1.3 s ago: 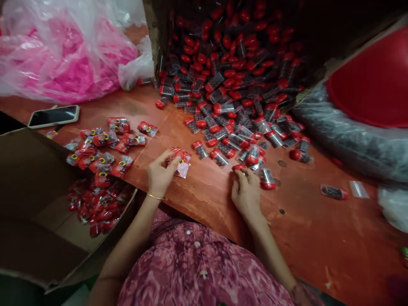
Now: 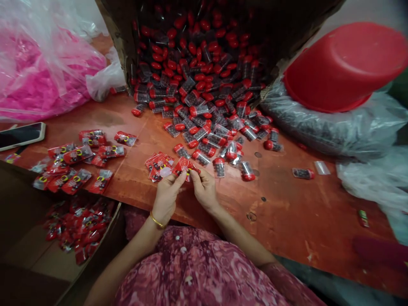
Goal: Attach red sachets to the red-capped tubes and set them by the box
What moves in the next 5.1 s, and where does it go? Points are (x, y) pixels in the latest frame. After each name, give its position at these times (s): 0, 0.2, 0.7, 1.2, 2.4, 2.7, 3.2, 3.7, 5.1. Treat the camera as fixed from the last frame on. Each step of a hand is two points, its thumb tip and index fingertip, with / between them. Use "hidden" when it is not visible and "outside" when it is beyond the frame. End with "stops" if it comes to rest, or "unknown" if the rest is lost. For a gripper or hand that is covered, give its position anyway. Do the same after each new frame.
red-capped clear tube: (219, 167) (219, 167) (218, 173) (202, 186) (183, 173) (183, 176) (182, 177) (184, 168) hidden
red printed sachet: (185, 167) (186, 168) (185, 169) (186, 173) (172, 164) (171, 166) (172, 167) (178, 160) hidden
red-capped clear tube: (201, 157) (201, 157) (201, 157) (201, 157) (201, 157) (201, 157) (201, 157) (201, 157) (203, 166)
left hand: (189, 172)/(187, 176) (191, 167)/(189, 174) (184, 164)/(181, 173) (188, 171)/(186, 176) (186, 170)/(189, 177) (190, 173)/(191, 178) (190, 176)/(186, 176) (188, 170)/(190, 178) (166, 169)/(164, 164)
right hand: (191, 171)/(188, 179) (198, 169)/(194, 181) (218, 179)/(214, 173) (205, 188)/(201, 185) (187, 181)/(184, 179) (185, 181)/(186, 182) (182, 186)/(180, 185) (188, 178)/(186, 177) (204, 171)/(202, 161)

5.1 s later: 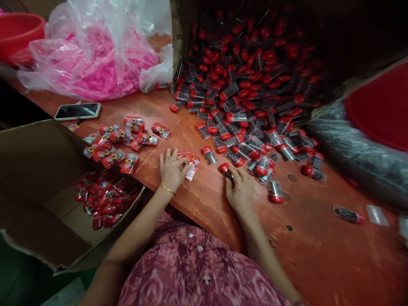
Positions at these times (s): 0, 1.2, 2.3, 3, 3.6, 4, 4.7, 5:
red-capped clear tube: (228, 173) hidden (229, 171) (225, 187) (224, 178) (216, 176) (209, 178) (131, 151)
red printed sachet: (186, 159) (215, 154) (201, 163) (205, 168) (210, 161) (202, 165) (197, 171) (125, 150)
right hand: (228, 178)/(228, 167) (221, 160)/(215, 170) (230, 174)/(235, 173) (225, 188)/(225, 186) (223, 179)/(221, 178) (216, 178)/(212, 177) (207, 182)/(215, 185) (262, 183)/(270, 179)

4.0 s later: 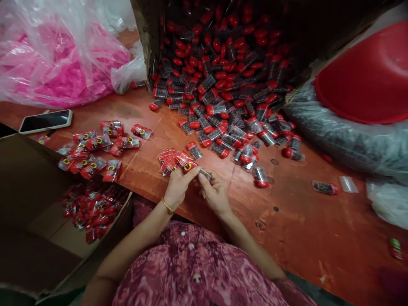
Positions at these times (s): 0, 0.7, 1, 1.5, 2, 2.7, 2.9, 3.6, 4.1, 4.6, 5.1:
red-capped clear tube: (200, 172) (192, 175) (108, 159) hidden hidden hidden hidden hidden hidden hidden hidden
red printed sachet: (187, 162) (184, 169) (106, 159) hidden hidden hidden hidden hidden hidden hidden hidden
red-capped clear tube: (261, 177) (261, 177) (257, 172) (216, 178) (216, 179) (216, 179) (217, 178) (217, 188) (208, 185) (200, 179) (194, 175)
red printed sachet: hidden hidden hidden (179, 158) (187, 156) (184, 169) (189, 170) (190, 170) (192, 171) (187, 162) (186, 159)
left hand: (201, 167)/(198, 171) (197, 176)/(195, 178) (100, 157)/(117, 156) (184, 162)/(183, 160) (187, 164)/(186, 156) (187, 167)/(184, 170) (190, 166)/(186, 170) (192, 167)/(188, 172) (194, 169)/(192, 171) (196, 167)/(194, 169) (195, 168)/(195, 173)
right hand: (199, 174)/(197, 174) (192, 179)/(201, 181) (247, 171)/(254, 167) (217, 177)/(219, 171) (189, 165)/(186, 169) (215, 172)/(207, 172) (227, 178)/(214, 168) (214, 196)/(214, 183) (204, 193)/(207, 181) (195, 185)/(196, 177) (190, 182)/(191, 176)

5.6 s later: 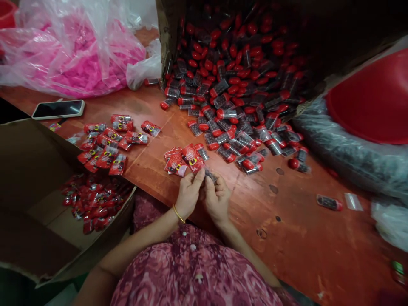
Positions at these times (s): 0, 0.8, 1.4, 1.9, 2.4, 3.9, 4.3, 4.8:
red-capped clear tube: (205, 172) (198, 176) (205, 171) (208, 172) (212, 177) (211, 175) (212, 174) (209, 171)
red printed sachet: (193, 158) (186, 159) (198, 154) (198, 158) (211, 177) (210, 173) (210, 171) (206, 164)
left hand: (204, 170)/(207, 178) (200, 164)/(202, 164) (201, 164)/(204, 172) (207, 172)/(207, 171) (206, 182)/(210, 173) (207, 181)/(208, 175) (206, 181)/(207, 175) (207, 178)/(206, 179)
right hand: (207, 177)/(204, 175) (200, 180)/(196, 179) (207, 177)/(203, 176) (208, 178)/(204, 172) (211, 179)/(207, 179) (210, 182)/(205, 178) (212, 182)/(205, 175) (212, 178)/(207, 174)

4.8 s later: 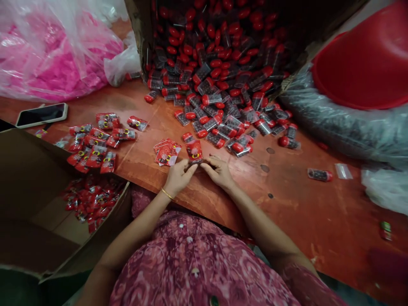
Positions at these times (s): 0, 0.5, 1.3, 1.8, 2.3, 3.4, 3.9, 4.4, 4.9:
red-capped clear tube: (195, 157) (194, 163) (192, 164) (189, 152) (192, 162) (195, 163) (197, 155) (202, 164) (196, 165)
red printed sachet: (194, 151) (194, 151) (193, 156) (190, 146) (192, 157) (197, 159) (197, 153) (203, 165) (196, 166)
left hand: (196, 165)/(197, 166) (195, 165)/(197, 166) (196, 172)/(195, 173) (190, 160)/(188, 167) (194, 169)/(191, 172) (193, 167)/(194, 170) (196, 165)/(196, 160) (196, 168)/(199, 162) (195, 170)/(195, 168)
right hand: (201, 164)/(197, 162) (202, 162)/(197, 162) (202, 164)/(201, 170) (199, 171)/(196, 171) (199, 163)/(200, 168) (202, 169)/(202, 172) (196, 162)/(195, 160) (197, 168)/(196, 167) (200, 169)/(197, 165)

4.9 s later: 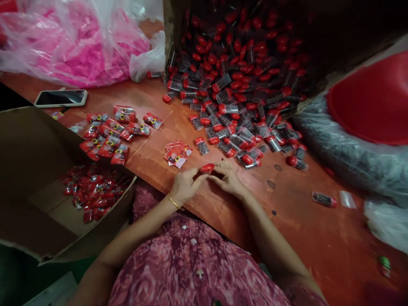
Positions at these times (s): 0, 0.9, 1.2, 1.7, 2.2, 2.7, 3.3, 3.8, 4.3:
red-capped clear tube: (201, 146) (207, 158) (210, 157) (209, 154) hidden hidden hidden hidden hidden
red printed sachet: hidden (177, 149) (177, 149) (177, 149) (190, 148) (184, 148) (183, 148) (187, 143) (196, 140)
left hand: (205, 174)/(205, 172) (176, 156)/(175, 153) (174, 153)/(175, 150) (176, 151)/(176, 148) (189, 148)/(184, 146) (185, 152)/(187, 149) (184, 150)/(187, 149) (185, 147)/(186, 145) (191, 154)/(190, 156)
right hand: (209, 174)/(205, 170) (209, 169)/(206, 157) (208, 166)/(206, 157) (198, 164)/(196, 160) (195, 158)/(194, 153) (188, 158)/(188, 151) (189, 157)/(191, 147) (194, 148)/(196, 160) (203, 144)/(198, 149)

